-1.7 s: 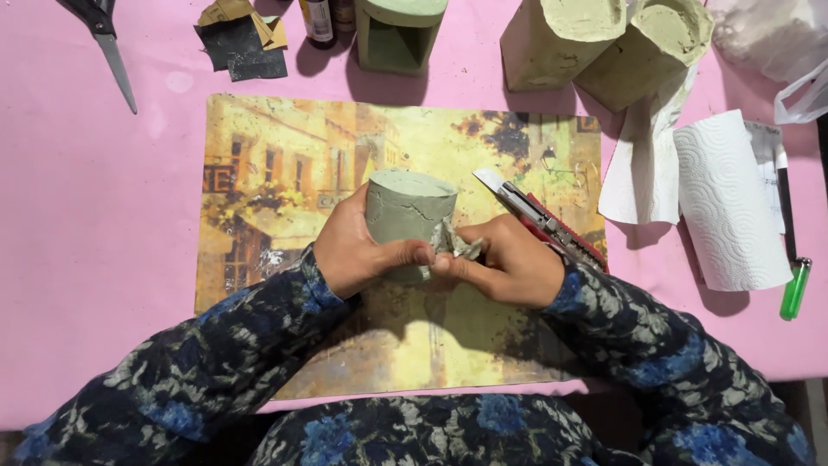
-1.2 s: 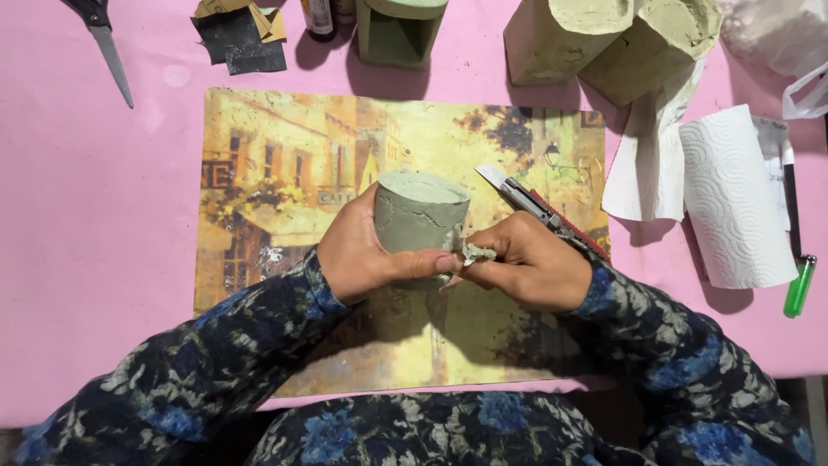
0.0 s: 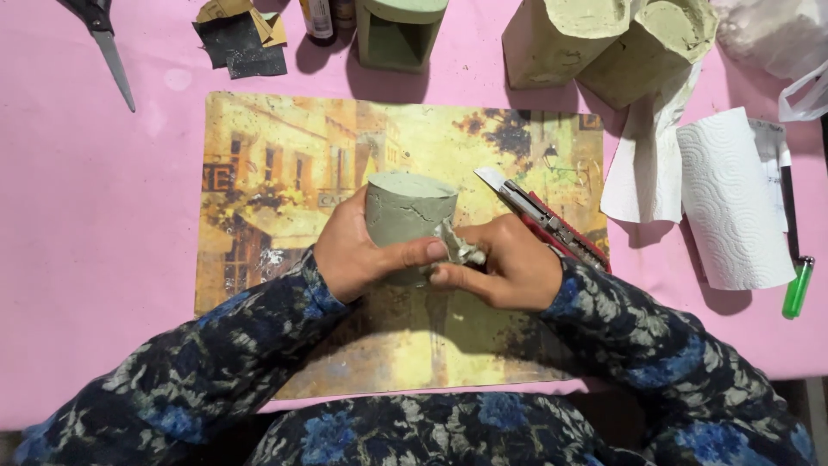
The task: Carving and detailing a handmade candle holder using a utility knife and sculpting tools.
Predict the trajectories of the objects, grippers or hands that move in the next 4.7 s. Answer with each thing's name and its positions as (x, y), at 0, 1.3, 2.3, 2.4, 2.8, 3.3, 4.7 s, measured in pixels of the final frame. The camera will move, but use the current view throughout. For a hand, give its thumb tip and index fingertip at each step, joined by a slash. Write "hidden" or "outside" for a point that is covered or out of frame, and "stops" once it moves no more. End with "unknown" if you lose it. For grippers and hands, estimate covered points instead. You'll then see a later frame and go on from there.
gray-green cylindrical candle holder: (409, 225) (416, 227) (402, 213) (398, 212) (406, 222) (404, 221) (395, 210)
crumpled clay-coated strip: (458, 246) (476, 245) (468, 237) (467, 236) (448, 243) (450, 250) (454, 242)
left hand: (434, 252)/(424, 197) (438, 259)/(435, 199) (428, 239)/(414, 179) (424, 233)/(412, 176) (434, 257)/(415, 188) (428, 236)/(418, 191) (415, 234)/(398, 173)
right hand: (440, 277)/(440, 270) (467, 262)/(496, 281) (476, 255)/(524, 273) (473, 255)/(515, 272) (444, 239)/(470, 242) (461, 261)/(473, 242) (477, 238)/(484, 236)

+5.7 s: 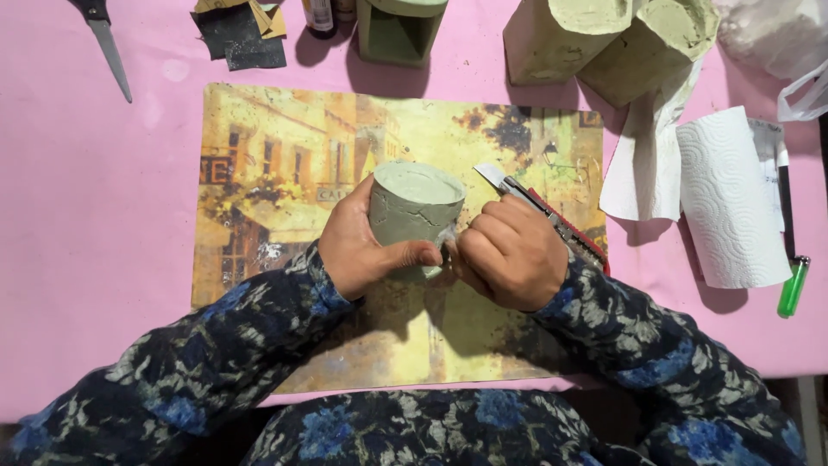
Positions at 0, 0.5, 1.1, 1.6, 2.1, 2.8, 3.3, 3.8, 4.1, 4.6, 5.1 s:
gray-green cylindrical candle holder: (414, 219) (416, 217) (389, 196) (409, 216) (401, 208) (395, 204) (393, 198) (398, 206) (403, 207) (409, 212) (409, 211)
crumpled clay-coated strip: (449, 242) (459, 240) (461, 201) (462, 224) (487, 209) (511, 207) (528, 208) (468, 253) stops
left hand: (437, 257)/(423, 186) (437, 257)/(426, 184) (388, 195)/(398, 169) (414, 230)/(416, 185) (410, 221)/(407, 176) (414, 221)/(400, 166) (411, 217)/(399, 160) (381, 211)/(411, 173) (401, 221)/(415, 175) (414, 248)/(414, 171) (424, 246)/(410, 171)
right hand: (455, 250)/(474, 247) (475, 224)/(492, 238) (490, 218)/(477, 189) (445, 245)/(456, 250) (472, 223)/(497, 233) (499, 227)/(513, 228) (520, 227)/(533, 230) (496, 255)/(500, 223) (451, 247)/(475, 252) (445, 241)/(445, 238) (449, 232)/(452, 225)

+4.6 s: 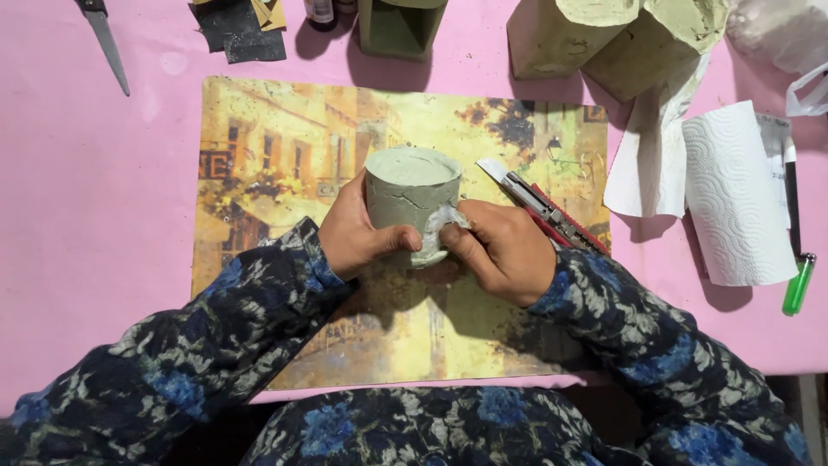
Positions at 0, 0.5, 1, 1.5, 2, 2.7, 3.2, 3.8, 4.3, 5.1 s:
gray-green cylindrical candle holder: (411, 206) (411, 204) (415, 211) (418, 211) (420, 211) (401, 198) (414, 207) (409, 196) (401, 182) (404, 185)
red utility knife: (543, 207) (543, 207) (543, 207) (543, 207) (543, 207) (528, 196) (526, 202) (540, 198) (478, 242) (472, 237)
left hand: (416, 241)/(417, 165) (427, 240)/(413, 165) (429, 248)/(421, 170) (432, 252)/(422, 173) (429, 233)/(425, 176) (383, 202)/(408, 166) (405, 196)/(426, 174) (402, 211)/(406, 166) (408, 199)/(393, 142) (422, 210)/(397, 146)
right hand: (447, 235)/(447, 232) (451, 226)/(454, 219) (445, 233)/(476, 231) (455, 218)/(472, 215) (465, 205)/(471, 215) (514, 229)/(549, 211) (532, 220)/(549, 193) (536, 203)/(523, 185) (487, 250)/(480, 265) (477, 253)/(461, 215)

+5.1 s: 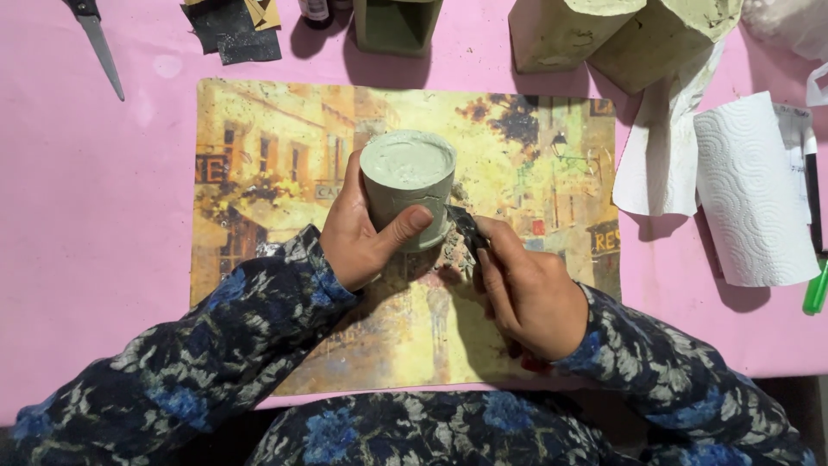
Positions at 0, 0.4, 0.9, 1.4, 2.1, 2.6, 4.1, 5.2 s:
red utility knife: (479, 245) (482, 238) (473, 241) (477, 242) (468, 245) (473, 243) (473, 201) (457, 203)
left hand: (427, 217)/(401, 148) (426, 211)/(398, 147) (428, 210)/(400, 147) (431, 216)/(401, 147) (435, 217)/(401, 149) (425, 204)/(399, 146) (403, 188)/(393, 136) (409, 196)/(405, 161)
right hand: (484, 259)/(468, 219) (491, 257)/(478, 218) (481, 266)/(470, 217) (488, 272)/(477, 220) (481, 274)/(469, 221) (482, 266)/(471, 219) (490, 230)/(472, 186) (499, 223)/(465, 185)

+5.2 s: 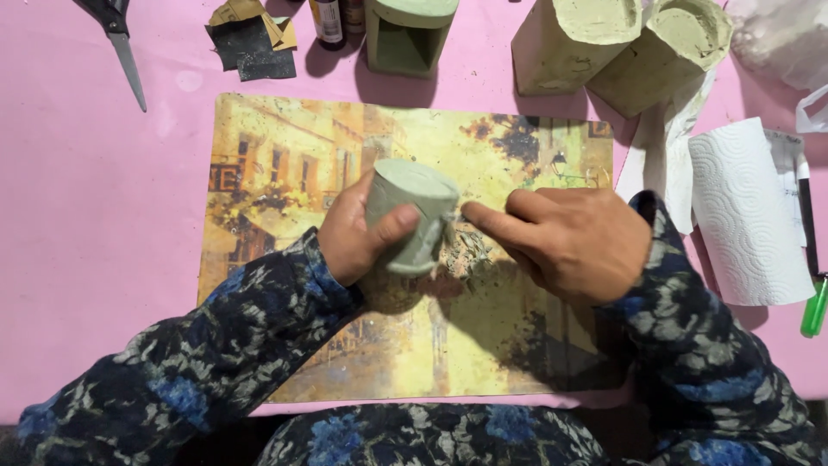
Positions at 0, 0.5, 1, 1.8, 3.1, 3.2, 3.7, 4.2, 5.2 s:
left hand: (415, 210)/(411, 179) (415, 210)/(420, 179) (404, 198)/(416, 174) (410, 202)/(421, 175) (412, 206)/(418, 175) (414, 206)/(418, 175) (410, 204)/(414, 163) stops
right hand: (500, 238)/(468, 201) (496, 236)/(469, 202) (497, 235)/(468, 195) (500, 235)/(470, 198) (489, 234)/(470, 206) (485, 235)/(471, 210) (471, 209)/(487, 228) (468, 202)/(484, 228) (441, 214)/(472, 245)

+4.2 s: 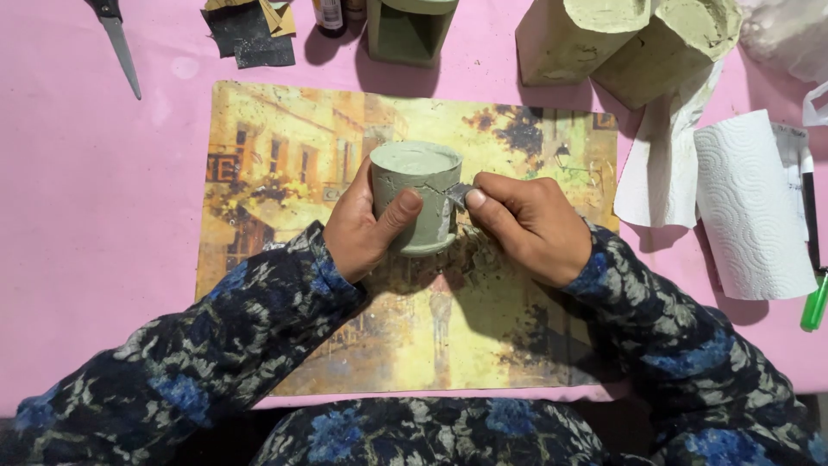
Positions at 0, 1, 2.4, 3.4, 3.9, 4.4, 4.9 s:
red utility knife: (462, 195) (466, 201) (462, 204) (458, 219) (455, 222) (454, 217) (450, 215)
left hand: (412, 195)/(416, 156) (421, 208)/(418, 158) (423, 210)/(411, 156) (432, 222)/(391, 148) (437, 227)/(391, 149) (429, 217)/(390, 149) (430, 216)/(391, 149)
right hand: (472, 195)/(487, 221) (445, 207)/(475, 239) (440, 211)/(473, 235) (457, 241)/(479, 243) (457, 245)/(475, 241) (455, 238)/(473, 240) (448, 235)/(464, 238)

